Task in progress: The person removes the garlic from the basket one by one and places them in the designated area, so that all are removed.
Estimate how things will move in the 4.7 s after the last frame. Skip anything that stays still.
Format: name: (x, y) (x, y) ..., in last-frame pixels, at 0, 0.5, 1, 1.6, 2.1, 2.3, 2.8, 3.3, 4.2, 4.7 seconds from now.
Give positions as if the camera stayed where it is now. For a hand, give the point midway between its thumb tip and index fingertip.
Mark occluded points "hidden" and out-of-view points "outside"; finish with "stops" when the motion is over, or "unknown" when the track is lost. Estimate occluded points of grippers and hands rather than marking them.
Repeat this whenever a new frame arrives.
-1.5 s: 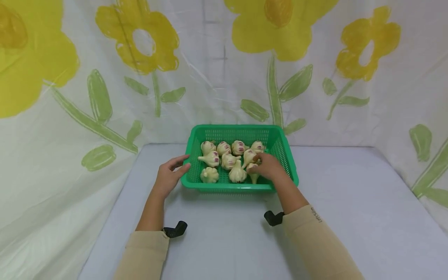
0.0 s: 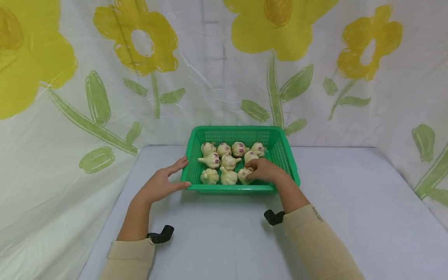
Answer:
white garlic bulb with purple marks: (246, 176) (245, 176) (243, 170) (249, 161) (251, 159) (253, 158) (263, 152) (298, 144) (308, 162) (306, 165)
right hand: (242, 172) (242, 174) (240, 169) (249, 160) (252, 157) (254, 156) (264, 151) (297, 143) (307, 161) (306, 162)

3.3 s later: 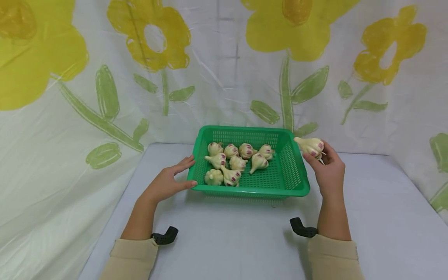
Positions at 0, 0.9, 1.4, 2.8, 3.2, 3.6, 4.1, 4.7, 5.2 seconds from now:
white garlic bulb with purple marks: (312, 148) (320, 167) (318, 169) (316, 171) stops
right hand: (309, 146) (317, 165) (316, 166) (314, 168) (314, 168) (314, 168) (318, 164) (312, 147) (273, 152)

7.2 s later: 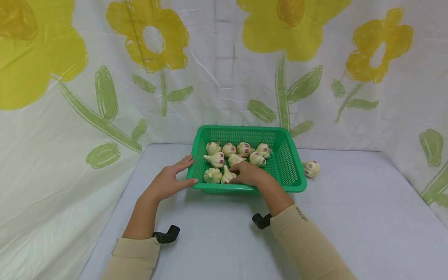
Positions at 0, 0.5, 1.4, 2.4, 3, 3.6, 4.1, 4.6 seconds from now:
white garlic bulb with purple marks: (229, 177) (229, 177) (232, 177) (227, 172) (227, 170) (228, 165) (240, 158) (266, 152)
right hand: (225, 176) (225, 173) (225, 176) (221, 170) (220, 168) (222, 162) (235, 153) (265, 148)

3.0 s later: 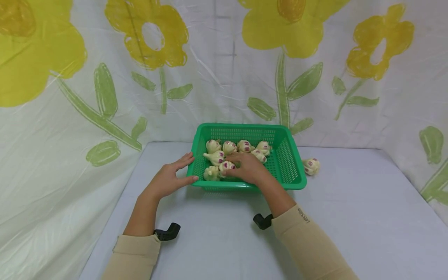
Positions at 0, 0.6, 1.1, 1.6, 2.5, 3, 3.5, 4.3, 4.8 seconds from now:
white garlic bulb with purple marks: (227, 168) (228, 163) (240, 156) (267, 149) (337, 164) (333, 169) (330, 170) stops
right hand: (220, 166) (222, 160) (235, 151) (266, 146) (339, 158) (335, 164) stops

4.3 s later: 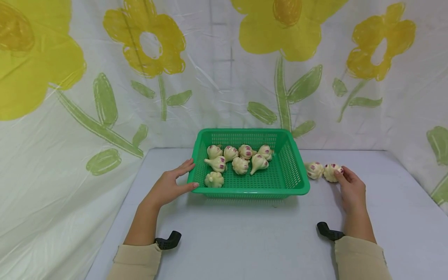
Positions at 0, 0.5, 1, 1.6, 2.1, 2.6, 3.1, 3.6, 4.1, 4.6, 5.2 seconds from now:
white garlic bulb with purple marks: (260, 162) (260, 162) (260, 162) (260, 162) (260, 162) (260, 162) (257, 165) (254, 164) (251, 168) (252, 171) (254, 178)
right hand: (337, 167) (338, 167) (344, 162) (311, 145) (268, 136) (257, 152) (257, 159) (254, 162) (250, 164) (248, 169) (248, 176)

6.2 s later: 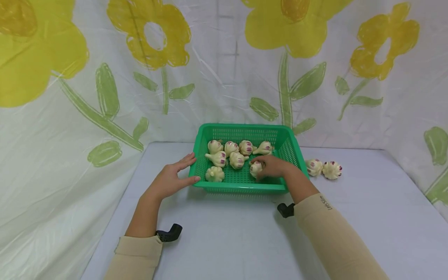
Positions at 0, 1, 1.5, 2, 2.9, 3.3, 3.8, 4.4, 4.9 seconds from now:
white garlic bulb with purple marks: (258, 169) (256, 168) (254, 164) (253, 161) (256, 157) (256, 155) (256, 153) (261, 148) (286, 151)
right hand: (250, 170) (250, 167) (248, 162) (248, 159) (250, 154) (249, 154) (250, 150) (255, 146) (282, 150)

